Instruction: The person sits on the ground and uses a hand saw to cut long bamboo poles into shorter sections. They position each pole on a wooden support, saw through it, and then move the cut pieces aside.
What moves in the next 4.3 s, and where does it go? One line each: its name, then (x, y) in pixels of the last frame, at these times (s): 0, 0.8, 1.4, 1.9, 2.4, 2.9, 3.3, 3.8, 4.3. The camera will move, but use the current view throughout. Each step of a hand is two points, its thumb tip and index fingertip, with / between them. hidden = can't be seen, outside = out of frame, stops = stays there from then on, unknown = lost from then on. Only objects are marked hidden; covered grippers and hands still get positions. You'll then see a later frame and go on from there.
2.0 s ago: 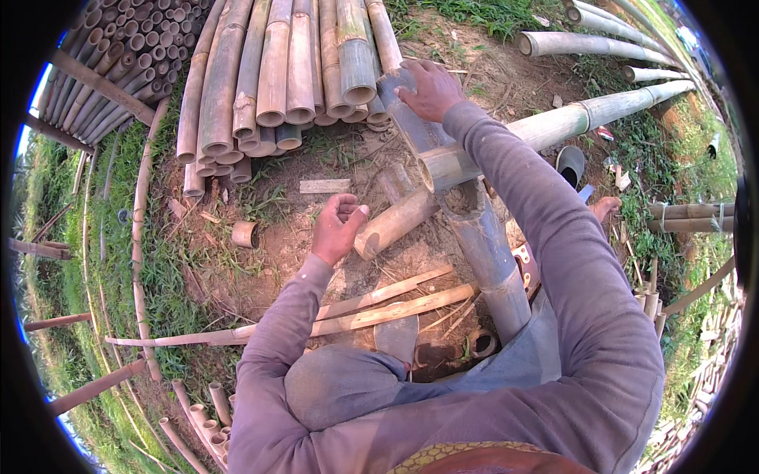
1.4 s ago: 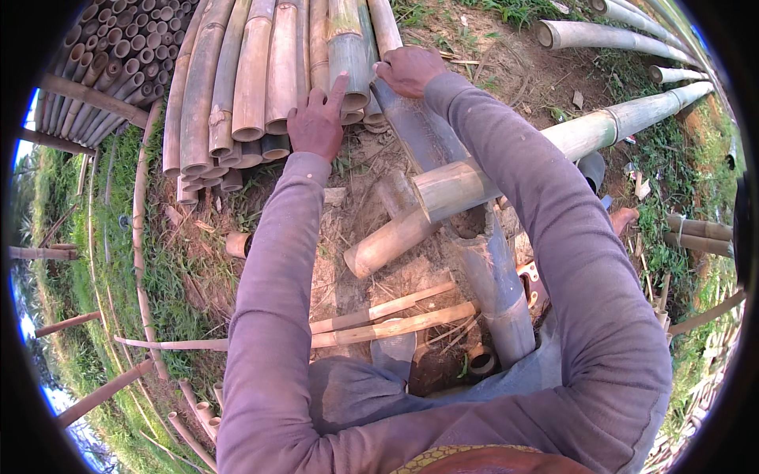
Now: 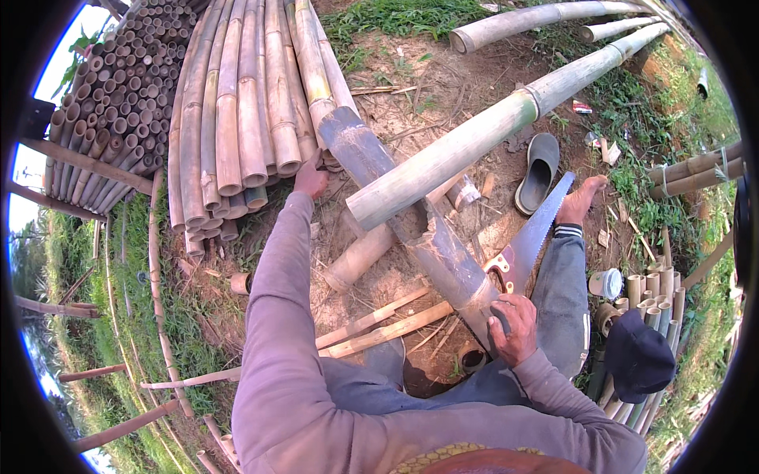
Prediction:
long green bamboo pole: (522, 107) (548, 132) (487, 194) (543, 147) (514, 147) (367, 202) (326, 225) (342, 214) (342, 214)
long thin bamboo measuring strip: (326, 340) (326, 340) (326, 340) (326, 340) (326, 340) (326, 340) (326, 340) (276, 351) (289, 331)
short flat bamboo slat: (385, 333) (385, 333) (385, 333) (385, 333) (385, 333) (385, 333) (385, 333) (306, 370) (418, 347)
cut greenish bamboo section: (314, 71) (312, 48) stops
left hand: (316, 175)/(310, 149) (400, 244)/(393, 197) (238, 363)/(218, 346) (217, 350)/(230, 306) (159, 331)/(174, 317) (201, 317)/(212, 293) (217, 301)/(231, 290) (309, 354)/(290, 345) (294, 343)/(287, 328)
right hand: (493, 322)/(495, 306) (509, 301)/(514, 290) (525, 131)/(512, 136) (329, 283)/(335, 263) (526, 113)/(503, 114) (300, 273)/(311, 258) (424, 327)/(422, 305) (416, 334)/(418, 320) (397, 325)/(387, 296)

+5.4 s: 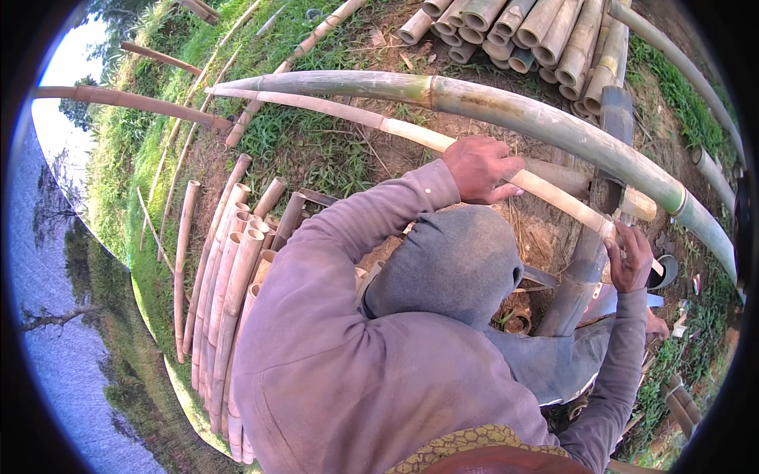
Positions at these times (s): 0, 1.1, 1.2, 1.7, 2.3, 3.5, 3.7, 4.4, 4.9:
long thin bamboo measuring strip: (439, 141) (494, 133) (496, 129) (566, 130) (605, 145) (605, 149) stops
hand saw with orange handle: (602, 301) (602, 301) (602, 301) (602, 301) (623, 297) (610, 288) (610, 288) (618, 285) (618, 261)
left hand: (517, 196)/(519, 168) (576, 189)/(577, 165) (578, 182)/(577, 158) (575, 150)/(576, 128) (562, 135)/(571, 119) (563, 124)/(564, 104) (561, 123)/(561, 104) (563, 127)/(564, 108) (566, 129)/(564, 113)
right hand: (608, 241)/(619, 222) (652, 230)/(658, 212) (653, 222)/(659, 205) (651, 189)/(655, 174) (597, 270)/(596, 278) (573, 272)/(571, 271) (572, 268)/(570, 266) (586, 261)/(590, 255) (611, 268)/(617, 259)

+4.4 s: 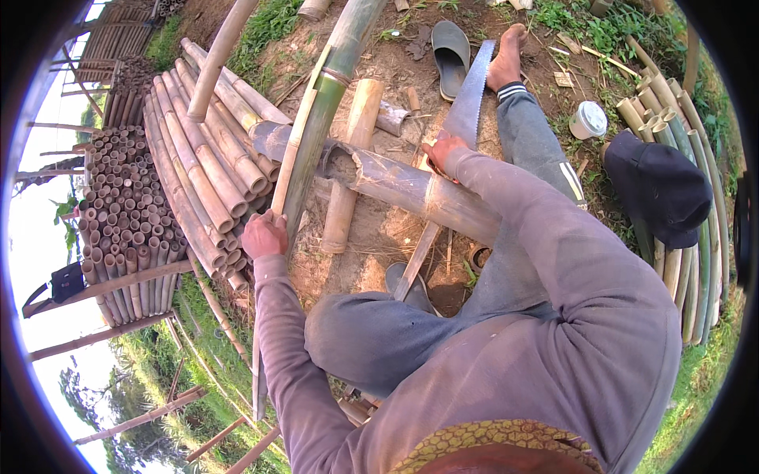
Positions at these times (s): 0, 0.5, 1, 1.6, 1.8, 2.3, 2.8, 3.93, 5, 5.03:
long green bamboo pole: (318, 113) (318, 113) (318, 113) (318, 113) (318, 113) (318, 113) (318, 113) (311, 111) (307, 154) (306, 156)
long thin bamboo measuring strip: (276, 209) (274, 214) (269, 211) (274, 214) (275, 213) (277, 209) (275, 213) (283, 244) (369, 315) (369, 315)
hand saw with orange handle: (464, 115) (425, 130) (449, 105) (441, 124) (432, 130) (420, 126) (418, 125) (531, 101) (419, 122) (403, 129)
left hand: (285, 218)/(271, 212) (286, 216)/(275, 214) (287, 214)/(277, 214) (286, 214)/(276, 215) (286, 214)/(275, 215) (285, 215)/(274, 215) (284, 217)/(272, 213) (297, 240)/(282, 233) (298, 253)/(269, 230) (297, 256)/(267, 232)
right hand: (435, 161)/(432, 152) (436, 136)/(428, 126) (426, 133)/(433, 116) (500, 173)/(488, 138) (493, 172)/(476, 141) (485, 164)/(463, 140) (485, 162)/(461, 140) (543, 145)/(550, 128) (476, 221)/(491, 160) (466, 226)/(482, 161)

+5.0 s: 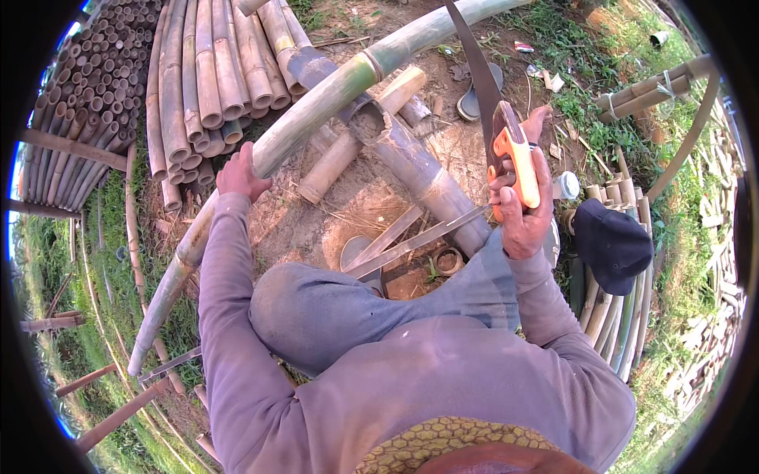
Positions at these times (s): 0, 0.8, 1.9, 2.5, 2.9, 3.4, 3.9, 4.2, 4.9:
long green bamboo pole: (332, 94) (358, 107) (341, 71) (342, 71) (340, 73) (341, 71) (346, 68) (347, 72) (325, 82)
hand saw with orange handle: (490, 102) (429, 114) (399, 101) (391, 95) (391, 98) (377, 85) (402, 110) (417, 126) (363, 66)
left hand: (268, 183)/(250, 145) (352, 138)/(334, 105) (331, 74)/(315, 65) (338, 63)/(313, 68) (338, 64)/(314, 69) (340, 64)/(315, 66) (340, 60)/(316, 64) (340, 63)/(319, 68) (286, 147)/(259, 123)
right hand: (502, 191)/(529, 151) (463, 173)/(471, 159) (434, 157)/(444, 150) (428, 151)/(440, 123) (432, 154)/(442, 126) (416, 131)/(426, 106) unknown

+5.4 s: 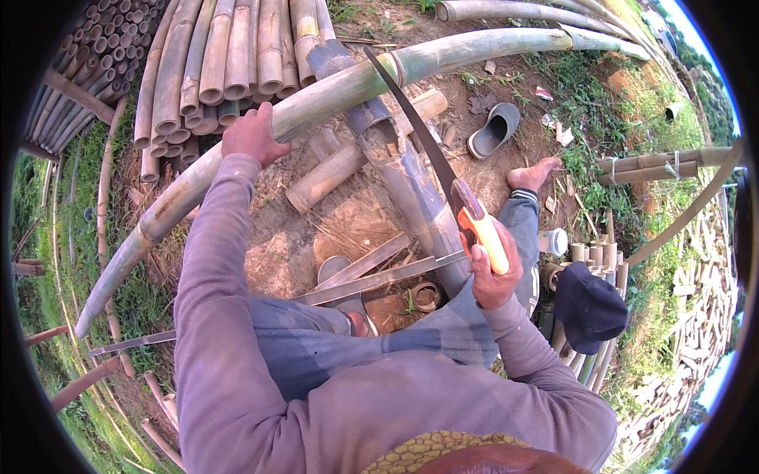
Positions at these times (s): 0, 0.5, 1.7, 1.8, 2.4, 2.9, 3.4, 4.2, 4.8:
hand saw with orange handle: (441, 164) (436, 151) (442, 157) (442, 159) (443, 160) (440, 153) (393, 69) (390, 52) (388, 57)
right hand: (473, 235)/(483, 209) (468, 217)/(479, 193) (471, 224)/(482, 199) (469, 218)/(479, 193) (468, 225)/(477, 198) (471, 219)/(480, 195) (418, 113)/(425, 97) (408, 65)/(415, 64) (409, 78)/(420, 75)

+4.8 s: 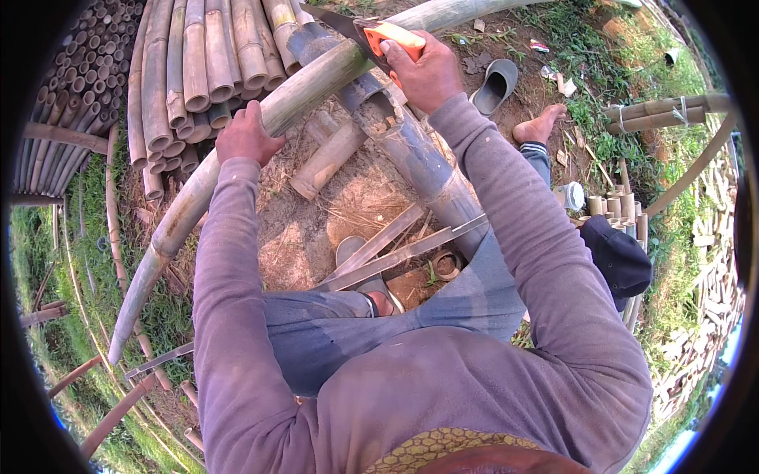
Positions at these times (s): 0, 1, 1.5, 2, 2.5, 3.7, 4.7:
hand saw with orange handle: (361, 33) (402, 82) (422, 118) (428, 128) (420, 121) (427, 139) (400, 97)
right hand: (386, 50)/(397, 44) (433, 123)/(442, 110) (457, 170)/(464, 151) (466, 186)/(474, 166) (458, 179)/(464, 160) (460, 197)/(466, 181) (424, 160)/(433, 146)

